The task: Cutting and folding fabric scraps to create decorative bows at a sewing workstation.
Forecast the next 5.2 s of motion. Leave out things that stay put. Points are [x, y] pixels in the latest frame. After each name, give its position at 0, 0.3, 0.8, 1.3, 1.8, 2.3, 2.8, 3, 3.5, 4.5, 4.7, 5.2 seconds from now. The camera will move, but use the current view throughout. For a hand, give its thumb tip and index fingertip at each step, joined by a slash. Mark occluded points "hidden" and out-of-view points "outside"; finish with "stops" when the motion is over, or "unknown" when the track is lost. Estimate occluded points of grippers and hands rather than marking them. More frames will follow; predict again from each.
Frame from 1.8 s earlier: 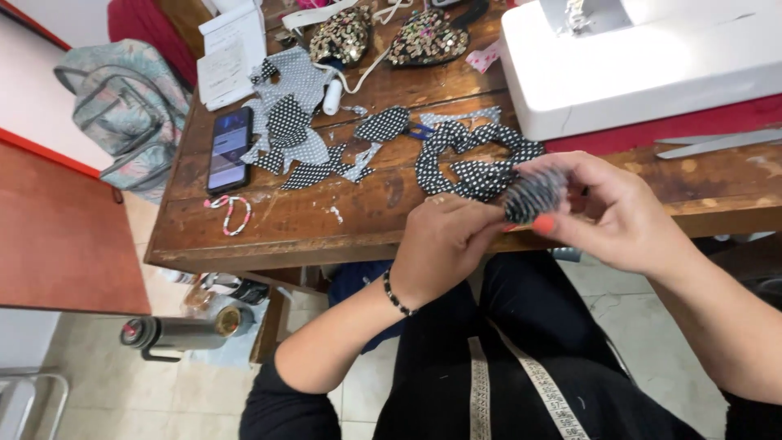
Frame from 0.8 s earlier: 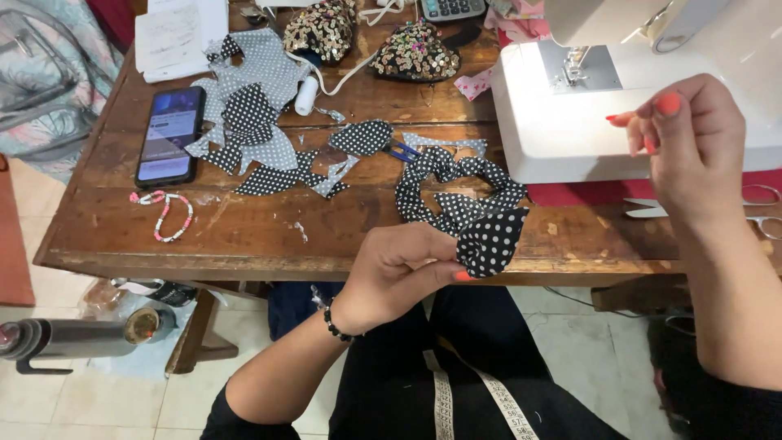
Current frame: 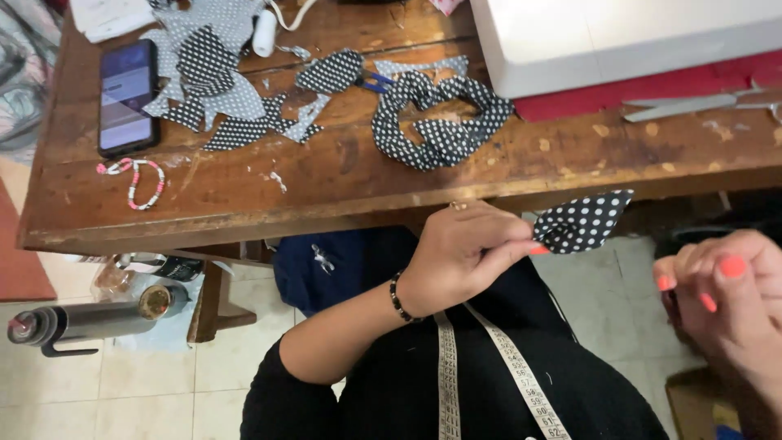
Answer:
black polka-dot fabric petal: [580, 222] [654, 229] [695, 211] [663, 206] [726, 222] [715, 196] [716, 199] [710, 180] [708, 173] [700, 179] [661, 182] [704, 203]
thin black thread: hidden hidden [672, 240] [667, 219] [663, 199] [659, 227] [658, 239] [672, 221] [654, 221] [653, 226] [653, 207] [653, 151]
left hand: [539, 247]/[530, 250] [604, 249]/[586, 257] [648, 222]/[626, 236] [619, 215]/[624, 233] [664, 221]/[656, 211] [648, 198]/[640, 202] [637, 197]/[639, 205] [605, 181]/[622, 205] [645, 180]/[630, 197] [613, 169]/[617, 193] [611, 175]/[611, 198] [627, 164]/[633, 184]
right hand: [730, 259]/[715, 291] [639, 228]/[620, 212] [657, 257]/[665, 246] [707, 228]/[669, 207] [675, 185]/[670, 194] [665, 246]/[668, 240] [663, 289]/[657, 279] [692, 227]/[711, 218] [654, 242]/[663, 244] [656, 256]/[663, 249] [669, 207]/[670, 197] [673, 66]/[698, 119]

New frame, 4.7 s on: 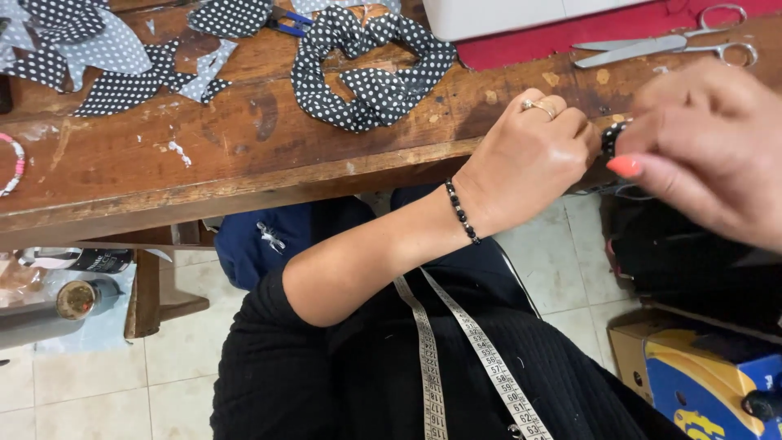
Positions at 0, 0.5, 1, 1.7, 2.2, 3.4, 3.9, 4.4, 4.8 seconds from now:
black polka-dot fabric petal: [615, 137] [659, 159] [659, 102] [630, 128] [652, 90] [660, 61] [646, 132] [661, 74] [621, 138]
thin black thread: [606, 164] [608, 101] [591, 138] [590, 141] [589, 142] [606, 129] [584, 109] stops
left hand: [564, 131]/[563, 157] [581, 117]/[587, 140] [593, 126]/[589, 125] [556, 101]/[560, 139] [575, 104]/[573, 111] [596, 108]/[601, 103] [579, 109]/[577, 125] [589, 112]/[600, 109] [568, 105]/[567, 123]
right hand: [623, 165]/[624, 154] outside/[656, 62] [599, 162]/[601, 148] [656, 64]/[614, 76] [602, 163]/[597, 169] [638, 141]/[631, 142] [597, 82]/[588, 104] [637, 151]/[631, 154] [597, 98]/[594, 112]

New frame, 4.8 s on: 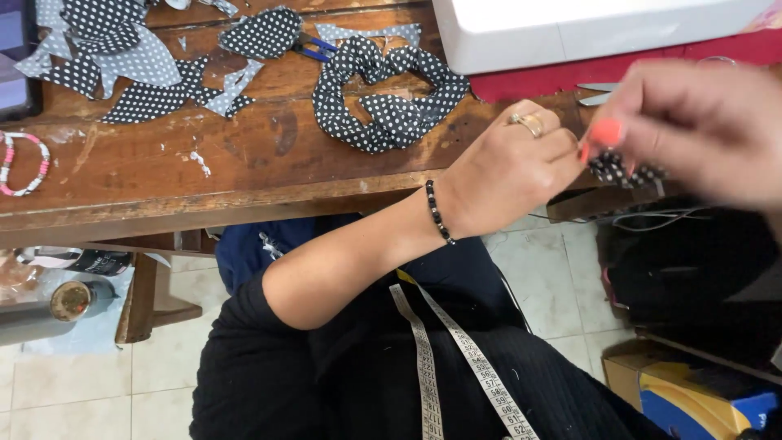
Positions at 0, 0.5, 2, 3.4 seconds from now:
black polka-dot fabric petal: [626, 170] [638, 88] [638, 150] [574, 178]
left hand: [576, 137]/[574, 154] [580, 138]/[582, 127] [576, 151]/[586, 149] [519, 153]/[522, 167]
right hand: [604, 132]/[600, 144] [612, 182]/[595, 197] [612, 114]/[599, 120] [564, 142]/[574, 141]

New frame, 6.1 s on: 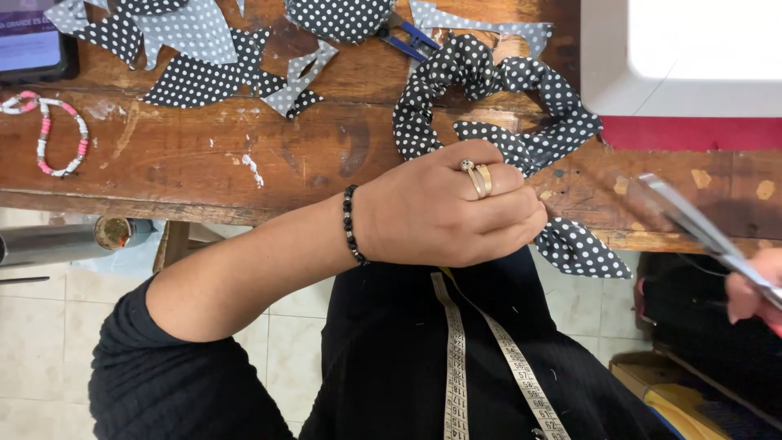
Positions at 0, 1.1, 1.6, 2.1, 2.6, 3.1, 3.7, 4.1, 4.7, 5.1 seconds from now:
black polka-dot fabric petal: [579, 249] [547, 281] [574, 215] [534, 236] [562, 257] [545, 243] hidden hidden [554, 199] [553, 206]
silver metal scissors: [721, 244] [725, 157] stops
thin black thread: hidden hidden hidden [515, 266] [557, 226] [559, 224] [563, 222] [565, 220] [531, 242] [538, 252]
left hand: [525, 199]/[531, 211] [495, 230]/[511, 237] [489, 266]/[511, 248] [481, 285]/[498, 272] [552, 215]/[532, 256] [569, 215]/[561, 192] [556, 186]/[549, 216] [538, 215]/[528, 223] [549, 217]/[510, 257] [535, 225]/[528, 252]
right hand: [754, 302]/[732, 312] [598, 267]/[614, 197] [487, 297]/[536, 275] [540, 252]/[548, 255] [597, 219]/[600, 220] [585, 197]/[591, 202] [567, 208]/[574, 209] [564, 218]/[572, 219] [525, 245]/[534, 247] [544, 280]/[550, 275]

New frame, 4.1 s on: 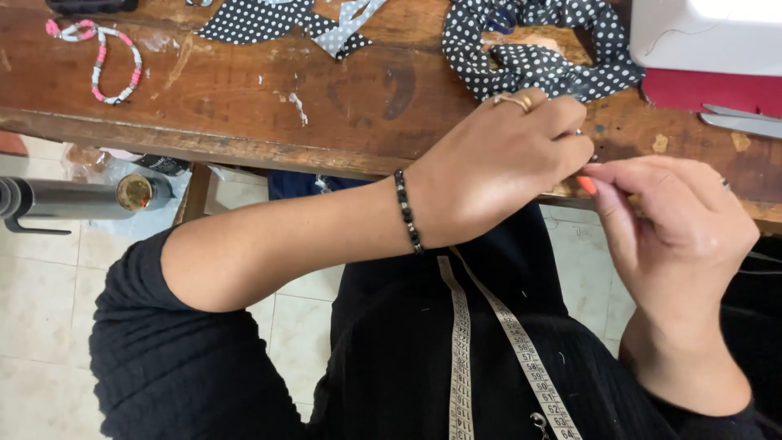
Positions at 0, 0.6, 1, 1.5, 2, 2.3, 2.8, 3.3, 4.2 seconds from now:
black polka-dot fabric petal: hidden [581, 148] [580, 155] [582, 160] [574, 135] [590, 144] [604, 135] [602, 139] [630, 137]
thin black thread: [589, 169] [554, 192] [561, 200] [559, 204] [579, 174] [580, 177] [580, 183] [575, 177] [605, 181]
left hand: [563, 163]/[553, 168] [573, 169]/[533, 204] [558, 175]/[551, 200] [584, 173]/[565, 198] [587, 187]/[559, 201] [586, 181]/[563, 200] [587, 188]/[579, 197] [561, 171]/[556, 182] [599, 167]/[599, 192]
right hand: [587, 169]/[595, 170] [547, 196]/[556, 197] [565, 228]/[572, 220] [552, 221]/[563, 217] [593, 154]/[598, 160] [678, 63]/[707, 46] [569, 192]/[585, 177] [574, 173]/[598, 190] [601, 178]/[612, 181]

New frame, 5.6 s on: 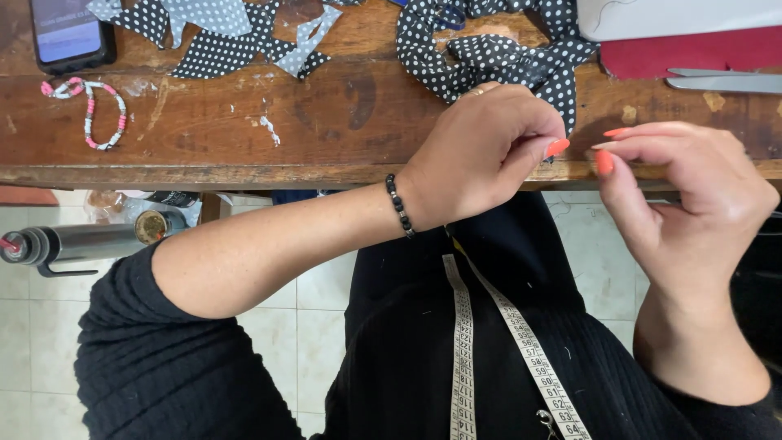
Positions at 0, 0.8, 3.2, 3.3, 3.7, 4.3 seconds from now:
black polka-dot fabric petal: [558, 104] [558, 104] [558, 104] [558, 104] [558, 104] [572, 157]
silver metal scissors: [731, 81] [731, 81] hidden hidden [583, 288] [591, 269]
left hand: [544, 137]/[533, 158] [535, 133]/[513, 154] [518, 175]/[536, 185] [518, 169]/[538, 183] [561, 190]/[546, 200] [588, 217]/[583, 213]
right hand: [601, 142]/[611, 153] [609, 156]/[616, 169] unknown

